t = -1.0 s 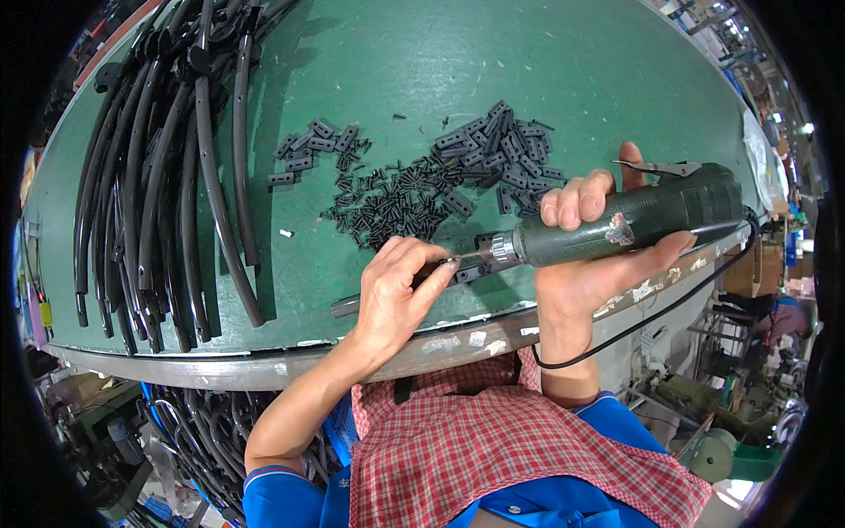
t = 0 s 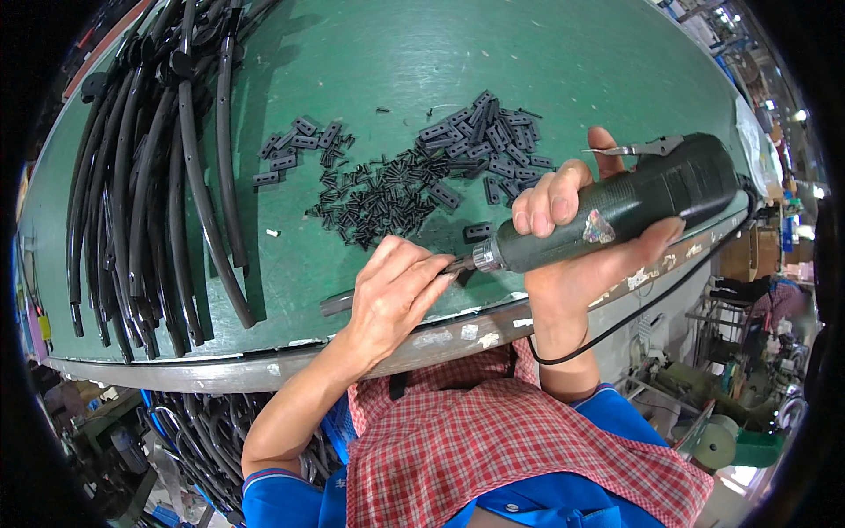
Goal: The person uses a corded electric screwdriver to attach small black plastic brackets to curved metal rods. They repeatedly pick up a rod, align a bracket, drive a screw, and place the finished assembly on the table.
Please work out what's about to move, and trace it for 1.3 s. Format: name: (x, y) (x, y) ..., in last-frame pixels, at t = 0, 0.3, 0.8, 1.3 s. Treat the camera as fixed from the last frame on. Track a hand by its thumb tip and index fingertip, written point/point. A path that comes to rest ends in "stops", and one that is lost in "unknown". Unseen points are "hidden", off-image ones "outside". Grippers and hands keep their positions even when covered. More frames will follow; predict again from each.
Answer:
dark green corded electric screwdriver: (610, 211) (607, 207) (633, 233) (626, 244)
left hand: (444, 278)/(446, 259) (459, 287)/(452, 243) (446, 276)/(451, 252) (434, 261)/(435, 251)
right hand: (689, 234)/(588, 125) (683, 208)/(604, 131) (719, 277)/(628, 132) (712, 312)/(608, 130)

